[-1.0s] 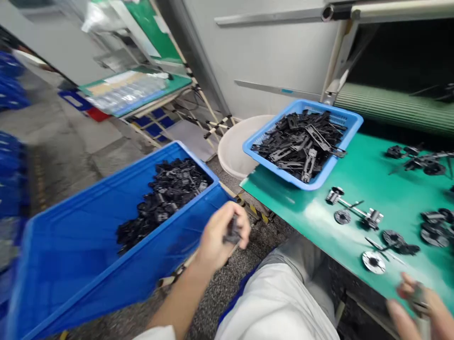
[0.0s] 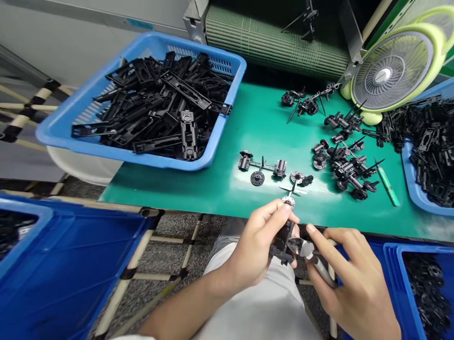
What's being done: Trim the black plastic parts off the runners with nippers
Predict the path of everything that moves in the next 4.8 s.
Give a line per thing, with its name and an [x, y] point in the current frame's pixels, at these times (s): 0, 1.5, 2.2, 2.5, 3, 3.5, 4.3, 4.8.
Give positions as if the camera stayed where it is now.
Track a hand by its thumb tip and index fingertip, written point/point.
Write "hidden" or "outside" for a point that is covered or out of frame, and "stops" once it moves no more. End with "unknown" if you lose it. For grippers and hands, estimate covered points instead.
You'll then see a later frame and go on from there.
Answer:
metal nippers with pale handles: [309, 251] hidden [337, 215] [306, 232] [307, 241] [304, 224] [348, 198] [351, 198]
black plastic disc: [288, 201] [288, 201] [275, 190] [288, 214] [293, 223] [290, 211] [296, 197] [295, 207]
black plastic disc: [298, 178] [298, 178] [298, 172] [329, 193] [331, 210] [322, 198] [314, 168] [316, 161]
thin black branched runner: [293, 190] [293, 190] [286, 178] [307, 201] [310, 214] [305, 201] [307, 160] [309, 151]
left hand: [297, 206]/[296, 224] outside [279, 185]/[278, 194] [286, 197]/[289, 219] [290, 211]/[289, 235] [285, 197]/[287, 220] [303, 184]/[301, 196] [316, 167]/[305, 162]

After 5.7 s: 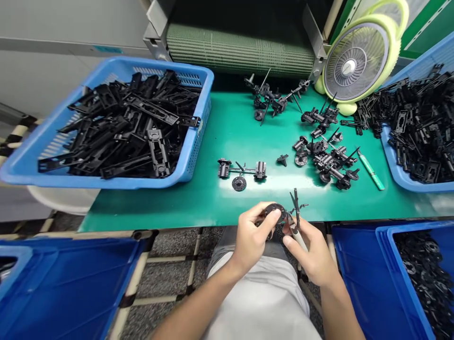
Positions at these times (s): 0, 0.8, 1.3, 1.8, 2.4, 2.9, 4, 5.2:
metal nippers with pale handles: [295, 234] [289, 193] [330, 181] [339, 180] [334, 190] [326, 187] [328, 187] [335, 185]
black plastic disc: [277, 233] [274, 200] hidden hidden hidden hidden hidden hidden
black plastic disc: [275, 215] [274, 185] [384, 250] hidden hidden hidden hidden hidden
thin black branched runner: [296, 208] [297, 167] [297, 167] [297, 167] [175, 223] hidden hidden hidden
black runner with two discs: hidden hidden hidden hidden hidden hidden [286, 147] [272, 142]
black plastic cap with stem: hidden hidden hidden hidden hidden hidden [266, 123] [244, 123]
left hand: [281, 211]/[281, 216] [280, 181]/[279, 185] [393, 223]/[401, 233] [343, 194]/[343, 198] [177, 233]/[185, 226] unknown
right hand: [286, 237]/[281, 234] [282, 201]/[283, 203] [327, 188]/[316, 182] [335, 188]/[323, 181] [333, 192]/[324, 188] [328, 194]/[317, 187] [331, 192]/[318, 185] [336, 190]/[327, 183]

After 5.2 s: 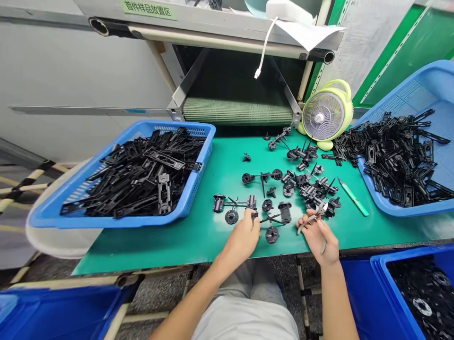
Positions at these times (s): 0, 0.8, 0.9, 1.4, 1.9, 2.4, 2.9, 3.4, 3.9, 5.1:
metal nippers with pale handles: [317, 214] [322, 214] [321, 214] [315, 219] [285, 260] [277, 259] [256, 251] [252, 271] [254, 263] [235, 288]
black plastic cylindrical housing: [254, 217] [266, 216] [266, 215] [240, 226] [249, 255] [238, 259] [210, 240] [224, 258] [228, 257] [200, 290]
black plastic cylindrical housing: [285, 212] [267, 212] [264, 212] [250, 212] [261, 247] [252, 248] [220, 239] hidden hidden [191, 250]
black plastic disc: [272, 234] [281, 241] [278, 241] [271, 245] stops
black plastic disc: [267, 205] [284, 214] [284, 215] [280, 217] stops
thin black branched runner: [270, 219] [283, 226] [283, 227] [277, 230] stops
left hand: [259, 218]/[258, 218] [279, 211]/[275, 209] [278, 213]/[275, 213] [255, 213]/[251, 209] [260, 240]/[265, 230] [252, 240]/[254, 232] [224, 236]/[226, 229] [221, 253]/[231, 242] [226, 248]/[232, 238] [208, 250]/[210, 280]
right hand: [318, 220]/[311, 214] [322, 220]/[313, 213] [322, 220]/[314, 213] [312, 227]/[306, 217] [285, 264]/[277, 237] [283, 262]/[270, 241] [257, 257]/[253, 239] [256, 271]/[246, 250] [262, 264]/[250, 247] [245, 287]/[229, 269]

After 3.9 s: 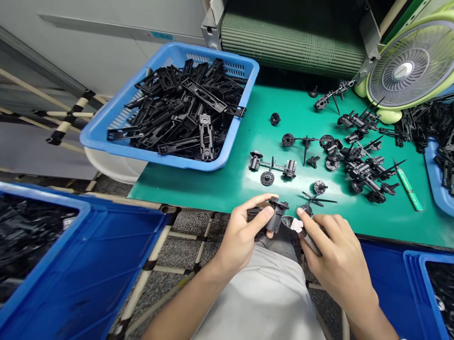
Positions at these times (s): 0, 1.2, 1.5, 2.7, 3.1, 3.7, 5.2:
metal nippers with pale handles: [299, 228] [281, 246] [280, 247] hidden hidden [379, 196] [390, 267]
black plastic cap with stem: [313, 161] [313, 161] [313, 161] [313, 161] [313, 161] hidden [347, 269]
black plastic cylindrical housing: [275, 215] [254, 242] [255, 245] outside hidden hidden hidden
left hand: [276, 206]/[277, 198] [264, 205]/[262, 234] [266, 207]/[264, 235] outside [19, 262]/[25, 246] [314, 160]/[320, 161] [326, 267]/[351, 277]
right hand: [306, 231]/[297, 212] [290, 248]/[276, 227] [293, 250]/[276, 228] unknown

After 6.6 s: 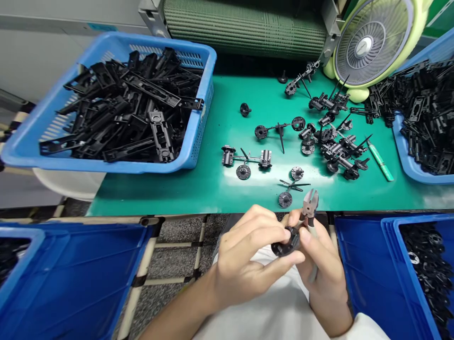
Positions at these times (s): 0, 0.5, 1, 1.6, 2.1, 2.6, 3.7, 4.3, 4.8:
metal nippers with pale handles: [309, 213] [311, 254] [306, 252] [343, 178] [349, 178] [357, 173] [299, 211] stops
black plastic cap with stem: [286, 243] [276, 242] [271, 244] [306, 232] hidden hidden hidden hidden hidden
black plastic disc: [285, 199] [285, 199] [285, 199] [285, 199] [285, 199] [285, 199] [283, 190] [277, 194] [282, 195]
black plastic disc: [297, 174] [297, 174] [297, 174] [297, 174] [297, 174] [297, 174] [320, 182] [314, 182] [317, 186]
thin black branched runner: [292, 186] [292, 186] [292, 186] [292, 186] [292, 186] [291, 186] [302, 185] [295, 187] [299, 190]
left hand: [304, 256]/[294, 243] [269, 252]/[278, 249] [273, 246]/[281, 248] [301, 223]/[317, 223] outside [288, 205]/[291, 196] [272, 172]/[284, 197] [262, 179]/[278, 200] [272, 181]/[280, 203]
right hand: [303, 229]/[288, 228] [311, 248]/[298, 227] [317, 247]/[302, 230] [329, 185]/[329, 176] [346, 175]/[340, 168] [347, 182]/[344, 173] [291, 217]/[289, 222] [285, 218]/[283, 223] [283, 219]/[291, 224]

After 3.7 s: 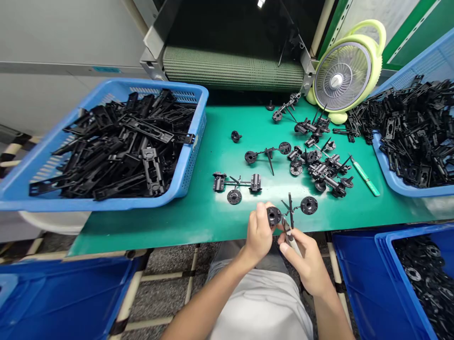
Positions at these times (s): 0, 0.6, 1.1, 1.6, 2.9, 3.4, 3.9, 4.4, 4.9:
metal nippers with pale handles: [289, 236] [285, 238] [288, 236] [291, 211] [301, 241] [295, 237] [297, 237] [294, 200] [326, 188]
black plastic disc: [273, 216] [267, 220] [273, 220] [264, 198] [285, 242] [276, 242] [277, 242] [269, 212] hidden
black plastic disc: [309, 205] [302, 205] [306, 209] [299, 171] [286, 225] [276, 224] [277, 223] [266, 195] [399, 254]
thin black branched runner: [290, 210] [284, 212] [289, 214] [285, 180] [302, 212] [294, 213] [296, 215] [284, 182] [284, 182]
left hand: [261, 200]/[275, 223] [252, 207]/[269, 225] [262, 208]/[272, 228] [256, 191]/[265, 204] [286, 219]/[293, 224] [276, 219]/[285, 207] [279, 217]/[287, 208] [271, 193]/[273, 186] [404, 231]/[404, 244]
right hand: [282, 244]/[281, 249] [275, 246]/[274, 250] [274, 246]/[283, 251] [285, 223]/[283, 220] [293, 250]/[288, 247] [287, 243]/[281, 244] [282, 243]/[288, 246] [292, 209]/[288, 208] [326, 191]/[315, 188]

